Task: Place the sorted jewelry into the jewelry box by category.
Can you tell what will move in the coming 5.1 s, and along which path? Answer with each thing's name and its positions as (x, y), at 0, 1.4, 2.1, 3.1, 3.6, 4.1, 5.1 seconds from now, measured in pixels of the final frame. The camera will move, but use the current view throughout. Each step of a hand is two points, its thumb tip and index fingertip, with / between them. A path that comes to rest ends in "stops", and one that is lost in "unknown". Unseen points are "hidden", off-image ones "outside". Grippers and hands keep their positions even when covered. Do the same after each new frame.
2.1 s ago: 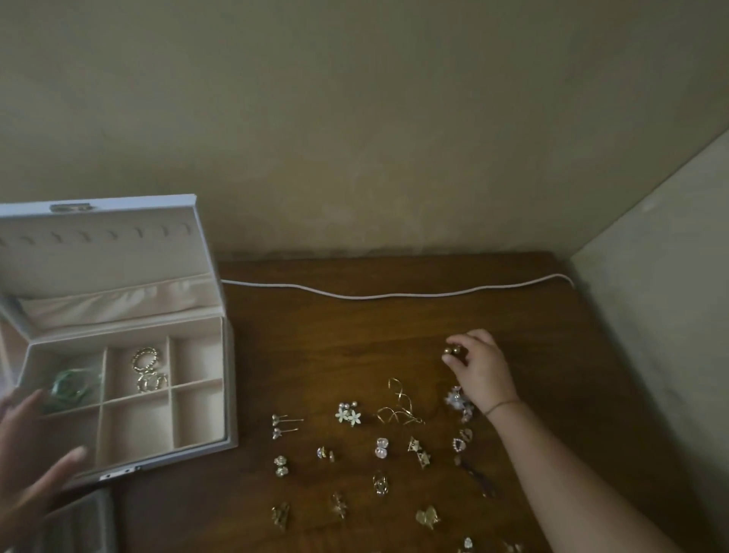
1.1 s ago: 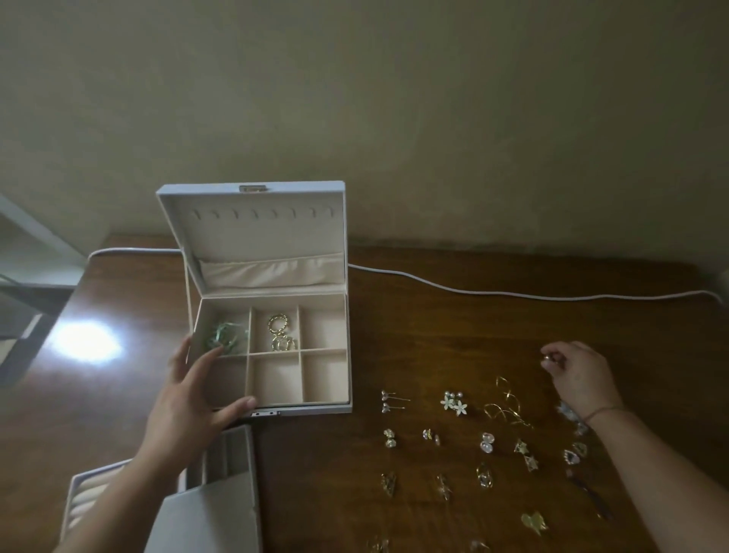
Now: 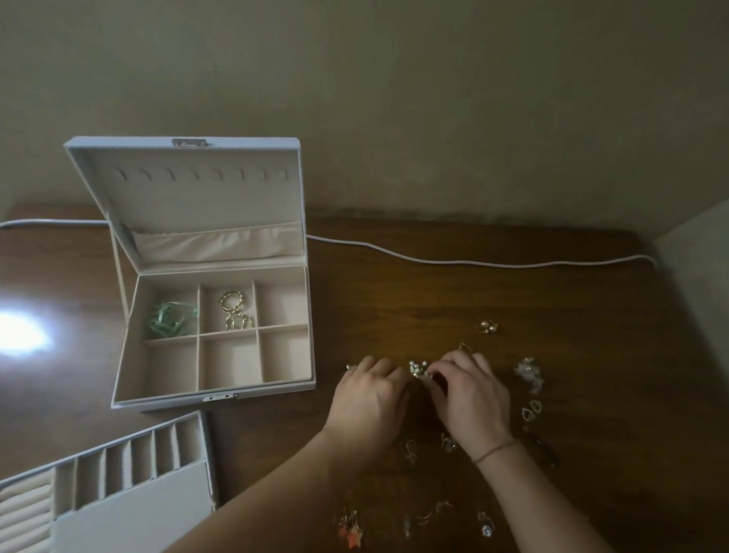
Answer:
white flower earrings: (418, 369) (286, 305) hidden (285, 309) stops
twisted gold wire earrings: (469, 371) (469, 371) (469, 371) (469, 371) (461, 368) (449, 369) (169, 363)
left hand: (405, 395)/(407, 387) (275, 306)/(278, 300) (285, 295)/(295, 293) (470, 382)/(480, 343) (458, 372)/(469, 347) (439, 360)/(445, 351) (151, 345)/(169, 344)
right hand: (425, 374)/(426, 366) (310, 291)/(304, 274) (431, 342)/(430, 330) (492, 393)/(497, 364) (477, 371)/(475, 359) (465, 368)/(462, 359) (168, 357)/(156, 350)

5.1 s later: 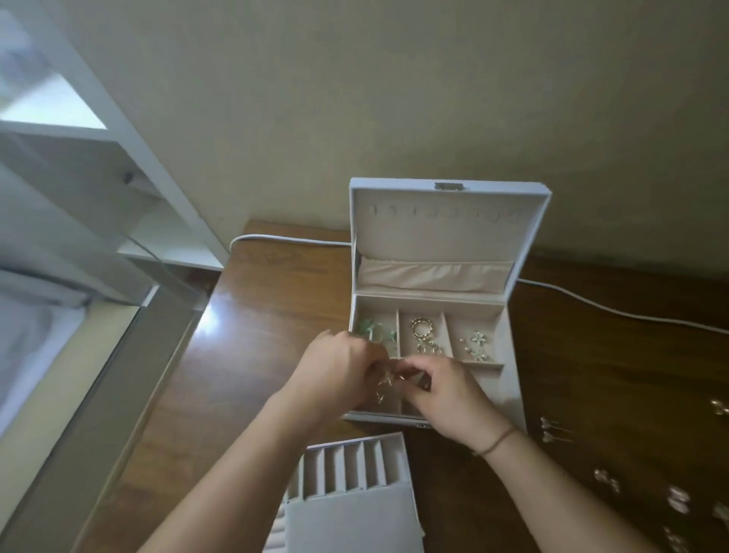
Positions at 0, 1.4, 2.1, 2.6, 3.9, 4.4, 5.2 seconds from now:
translucent petal earrings: outside outside outside outside outside (616, 407) hidden
left hand: (381, 365)/(387, 365) (361, 362)/(370, 356) (401, 346)/(410, 339) (652, 468)/(678, 457) outside (608, 410)/(626, 400) (438, 386)/(447, 387)
right hand: (392, 379)/(382, 370) (386, 370)/(376, 369) (403, 407)/(394, 395) outside outside (684, 369)/(598, 371) (586, 388)/(578, 372)

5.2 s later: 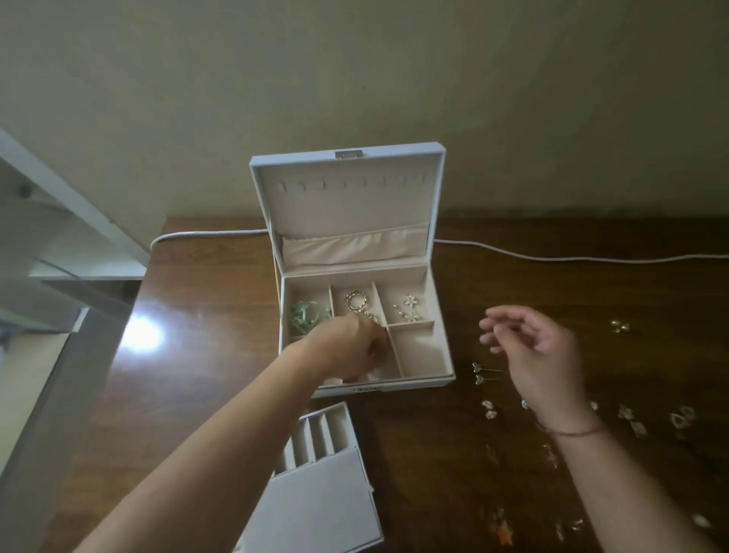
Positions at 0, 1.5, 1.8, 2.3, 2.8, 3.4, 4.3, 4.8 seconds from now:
dark bow earrings: (717, 453) (717, 453) (717, 453) (717, 453) outside outside (694, 402) (435, 335)
left hand: (373, 351)/(383, 351) (588, 436)/(602, 432) (595, 401)/(596, 376) (532, 434)/(546, 418) (595, 458)/(612, 447) outside (640, 390)/(637, 382) (394, 339)/(386, 330)
right hand: (495, 325)/(487, 312) outside/(728, 474) outside/(725, 439) (712, 462)/(708, 444) (722, 446)/(711, 438) outside (651, 418)/(648, 395) (423, 337)/(418, 332)

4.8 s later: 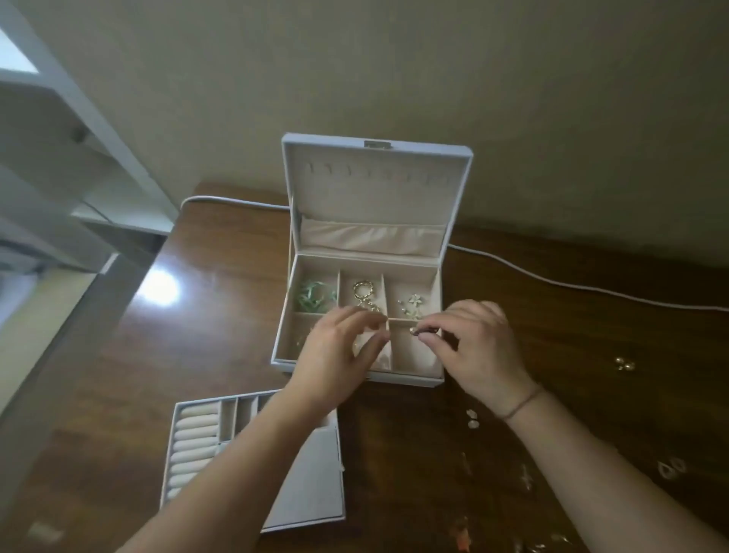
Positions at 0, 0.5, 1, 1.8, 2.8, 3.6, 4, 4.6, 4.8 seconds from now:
white jewelry box: (370, 261) (370, 261) (369, 261) (371, 233) stops
white divided tray with flap: (256, 461) (256, 461) (256, 461) (256, 461) (362, 428) (368, 415) stops
gold and pearl earrings: (624, 364) (624, 364) (624, 364) (624, 364) (624, 364) (624, 364) (624, 364) (566, 362) (395, 400)
dark bow earrings: (427, 332) (406, 332) stops
left hand: (390, 331)/(384, 321) (330, 370)/(291, 289) (323, 381)/(278, 289) (210, 386)/(206, 372) (311, 440)/(314, 366) (362, 401)/(355, 380) (369, 389)/(360, 371) (317, 390)/(327, 366) (299, 393)/(312, 364)
right hand: (419, 334)/(415, 328) (402, 348)/(400, 335) (419, 383)/(445, 343) (331, 480)/(357, 490) (380, 441)/(366, 424) (500, 456)/(493, 443) (627, 367)/(640, 343) (557, 371)/(555, 356) (393, 407)/(385, 391)

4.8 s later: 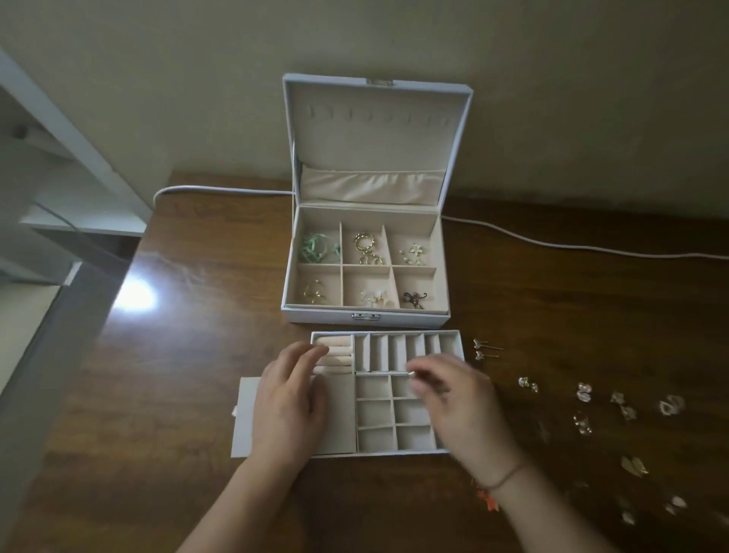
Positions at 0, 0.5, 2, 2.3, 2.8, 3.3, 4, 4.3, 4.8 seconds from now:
gold and pearl earrings: (415, 374) (460, 351) (450, 360) stops
small gold crystal earrings: (527, 384) hidden (521, 390) (498, 365) (432, 351) (431, 354) stops
round gold stud earrings: (487, 385) (487, 385) (487, 385) (487, 385) (487, 385) (487, 385) (488, 366) (418, 351) (411, 352)
left hand: (313, 381)/(322, 349) (317, 381)/(332, 352) (384, 374)/(385, 341) (422, 394)/(417, 355) (361, 383)/(360, 354) (364, 385)/(361, 353) (398, 405)/(395, 358) (409, 411)/(405, 363) (403, 407)/(397, 363)
right hand: (413, 381)/(403, 366) (454, 355)/(454, 345) (523, 388)/(510, 375) (497, 368)/(494, 358) (431, 353)/(432, 342) (518, 381)/(514, 358) (480, 370)/(482, 356) (409, 351)/(409, 338) (493, 348)/(494, 330)

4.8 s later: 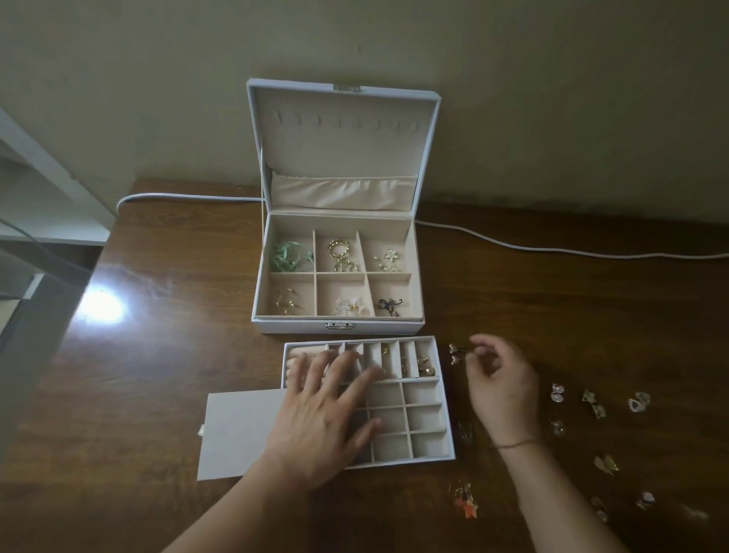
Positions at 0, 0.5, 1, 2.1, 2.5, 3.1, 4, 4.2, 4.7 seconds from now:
long silver pin earring: (457, 359) (460, 359) (455, 357) (347, 396) stops
long silver pin earring: (458, 349) (458, 349) (458, 349) (458, 349) (451, 361) (343, 392) stops
left hand: (378, 417)/(372, 372) (356, 395)/(347, 353) (329, 381)/(326, 346) (325, 391)/(338, 377) (318, 386)/(337, 376) (312, 379)/(327, 364) (348, 387)/(344, 377) (347, 387)/(345, 376) (315, 381)/(326, 349)
right hand: (467, 353)/(468, 335) (474, 363)/(473, 361) (476, 373)/(478, 355) (458, 362)/(463, 346) (460, 360)/(459, 360) (351, 411)/(345, 398) (541, 392)/(566, 371) (548, 384)/(556, 374) (531, 384)/(530, 376)

